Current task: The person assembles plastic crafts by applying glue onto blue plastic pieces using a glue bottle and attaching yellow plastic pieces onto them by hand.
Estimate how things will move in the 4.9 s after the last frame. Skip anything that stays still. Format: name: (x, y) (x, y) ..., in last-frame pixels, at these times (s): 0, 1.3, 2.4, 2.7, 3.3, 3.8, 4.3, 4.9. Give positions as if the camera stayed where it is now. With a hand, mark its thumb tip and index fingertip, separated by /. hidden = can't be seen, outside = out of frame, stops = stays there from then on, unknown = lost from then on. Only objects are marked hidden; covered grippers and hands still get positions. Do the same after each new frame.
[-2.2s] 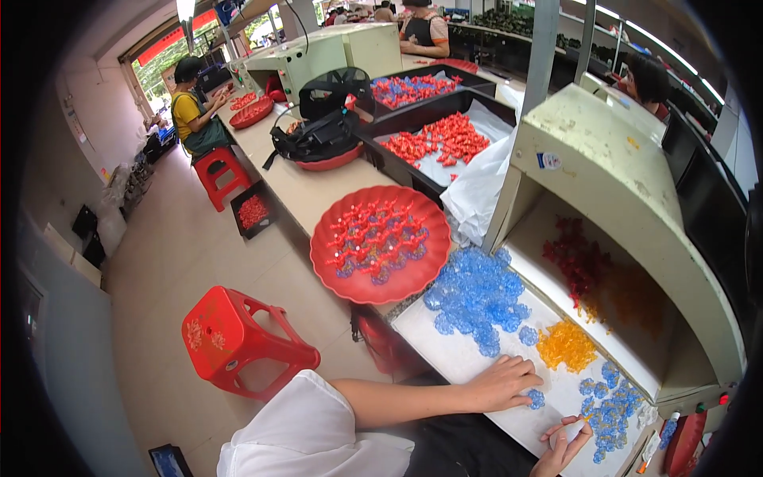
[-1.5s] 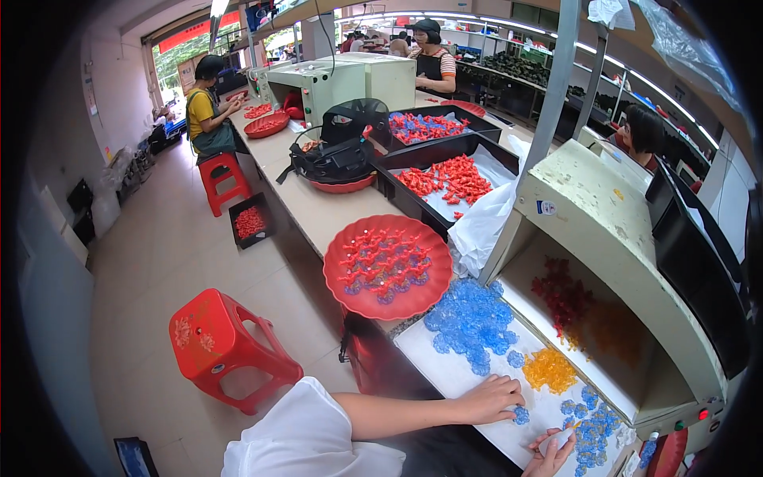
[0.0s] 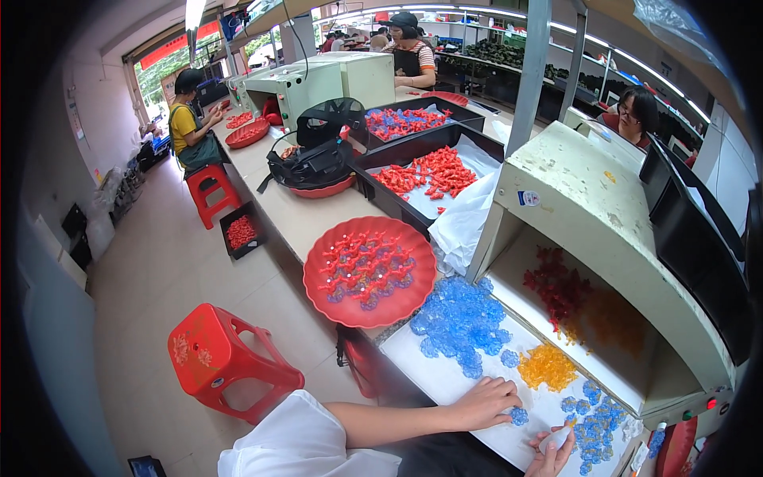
glue bottle with yellow nozzle: (556, 439) (544, 433) (541, 435) (542, 436) (557, 440) (558, 440) (550, 445) (538, 447)
small yellow plastic piece: hidden hidden hidden hidden hidden (538, 391) (533, 407) (525, 427)
left hand: (507, 421)/(517, 406) (503, 413)/(518, 401) (504, 416)/(517, 401) (505, 416)/(517, 402) (522, 381)/(526, 375) (533, 394)/(532, 390) (531, 429)/(533, 425) (518, 425)/(526, 418)
right hand: (547, 443)/(564, 423) (528, 431)/(550, 425) (525, 433)/(548, 427) (529, 434)/(550, 430) (545, 443)/(567, 430) (542, 428)/(556, 420) (529, 432)/(538, 429) (521, 433)/(528, 427)

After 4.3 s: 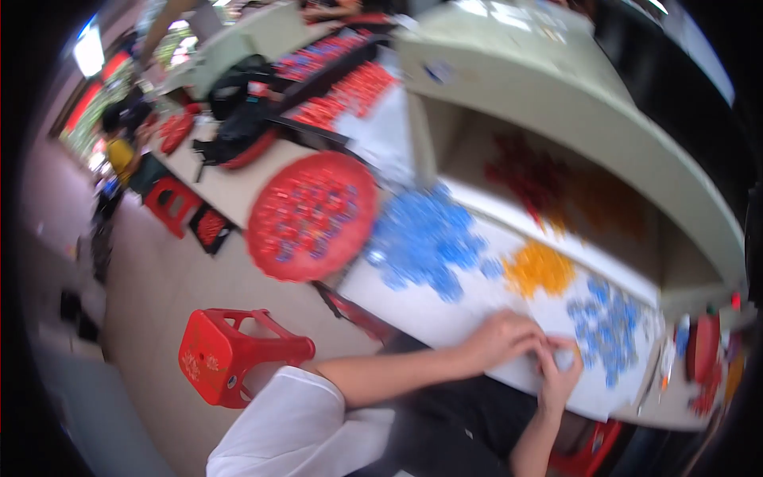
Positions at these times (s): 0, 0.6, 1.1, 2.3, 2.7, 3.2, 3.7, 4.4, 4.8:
glue bottle with yellow nozzle: (564, 358) (550, 364) (557, 363) (545, 325) (542, 323) (537, 322) (533, 319) (530, 318) (546, 324)
small yellow plastic piece: (531, 318) (529, 343) (527, 352) (519, 324) (519, 324) hidden hidden hidden (518, 321)
left hand: (536, 344)/(537, 340) (520, 342)/(526, 334) (519, 357)/(528, 343) (505, 336)/(512, 317) stops
right hand: (537, 347)/(545, 341) (526, 351)/(532, 343) (530, 353)/(534, 344) (526, 326)/(530, 323) (526, 325)/(530, 322) (524, 323)/(532, 319) (523, 327)/(531, 319) (521, 325)/(530, 316) (528, 325)/(537, 321)

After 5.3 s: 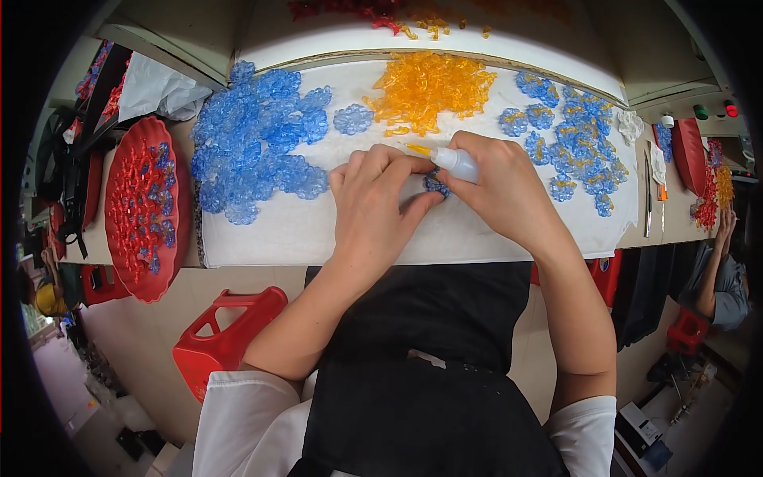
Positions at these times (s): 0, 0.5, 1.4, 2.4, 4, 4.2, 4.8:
glue bottle with yellow nozzle: (457, 163) (456, 164) (561, 226) (528, 212) (514, 216) (514, 216) (543, 196)
blue plastic flower piece: (436, 184) (438, 184) (564, 187) stops
blue plastic flower piece: (353, 119) (353, 119) (351, 119) (454, 193) hidden hidden (468, 193)
left hand: (431, 199)/(424, 171) (431, 197)/(426, 171) (338, 133)/(328, 108) (442, 211)/(441, 179) unknown
right hand: (445, 176)/(455, 160) (445, 176)/(456, 160) (533, 220)/(553, 189) (504, 221)/(531, 194) (482, 226)/(513, 201) (482, 225)/(513, 201) (528, 207)/(543, 169)

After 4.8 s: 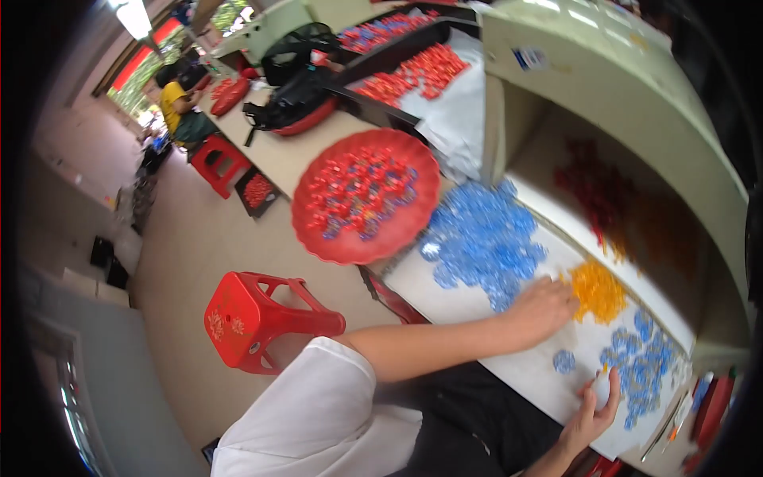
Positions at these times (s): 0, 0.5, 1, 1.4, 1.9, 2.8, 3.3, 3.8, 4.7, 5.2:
glue bottle with yellow nozzle: (601, 389) (600, 385) (594, 386) (597, 376) (589, 358) (580, 357) (578, 355) stops
left hand: (560, 314)/(564, 308) (583, 365)/(590, 357) (560, 371)/(569, 366) (544, 362)/(560, 340) stops
right hand: (588, 391)/(612, 371) (582, 368)/(594, 361) (571, 373)/(575, 369) (574, 365)/(579, 361) (568, 352)/(572, 351) stops

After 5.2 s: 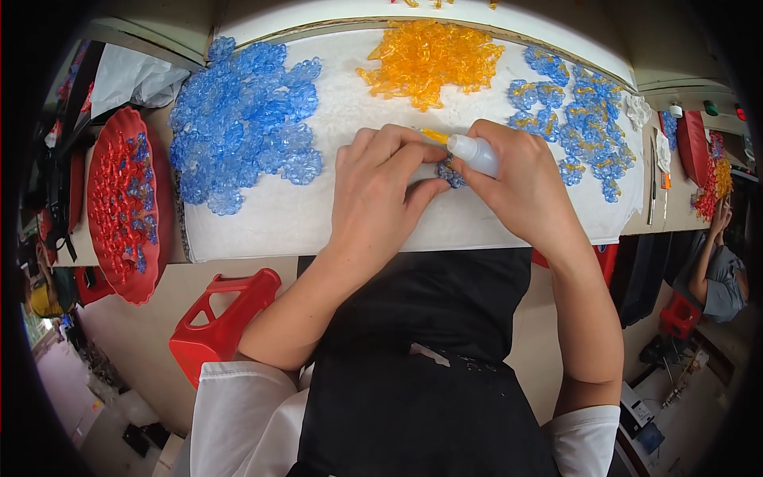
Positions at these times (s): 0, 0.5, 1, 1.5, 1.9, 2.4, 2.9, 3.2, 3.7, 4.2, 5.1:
glue bottle with yellow nozzle: (475, 154) (474, 152) (483, 155) (479, 158) (568, 212) (563, 207) (549, 208) (530, 206) (545, 202) (559, 198) (511, 203)
blue plastic flower piece: (451, 174) (450, 173) (449, 170) (449, 173) (538, 157) stops
small yellow plastic piece: hidden hidden (450, 166) (450, 173) hidden hidden hidden (546, 157) stops
left hand: (435, 186)/(433, 159) (435, 188)/(432, 159) (438, 189)/(434, 160) (441, 187)/(437, 160) (516, 158)/(512, 127) (322, 84)/(317, 79) (388, 182)/(416, 176) (436, 197)/(425, 151) (413, 206)/(429, 169) (435, 206)/(437, 160) (433, 200)/(426, 167)
right hand: (460, 163)/(469, 151) (460, 161)/(471, 145) (461, 162)/(472, 150) (463, 165)/(475, 150) (537, 196)/(543, 187) (534, 195)/(539, 188) (528, 219)/(545, 175) (516, 220)/(521, 174) (539, 213)/(543, 171) (557, 212)/(569, 185) (483, 216)/(517, 189)

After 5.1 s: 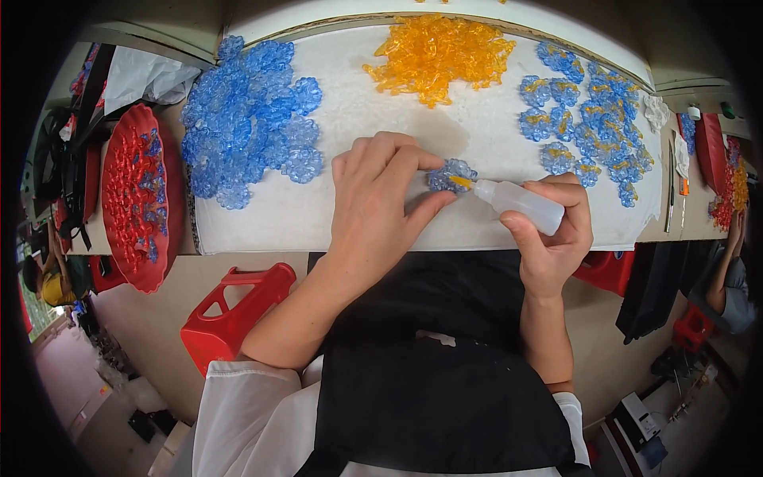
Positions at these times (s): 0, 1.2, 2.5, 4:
glue bottle with yellow nozzle: (522, 204) (551, 198) (543, 179) (546, 191)
small yellow plastic piece: hidden hidden (416, 89) (442, 91)
left hand: (443, 199)/(435, 165) (447, 193)/(438, 159) (405, 101)/(411, 91) (428, 108)/(427, 95)
right hand: (493, 217)/(528, 190) (524, 209)/(556, 188) (525, 187)/(540, 154) (509, 190)/(533, 160)

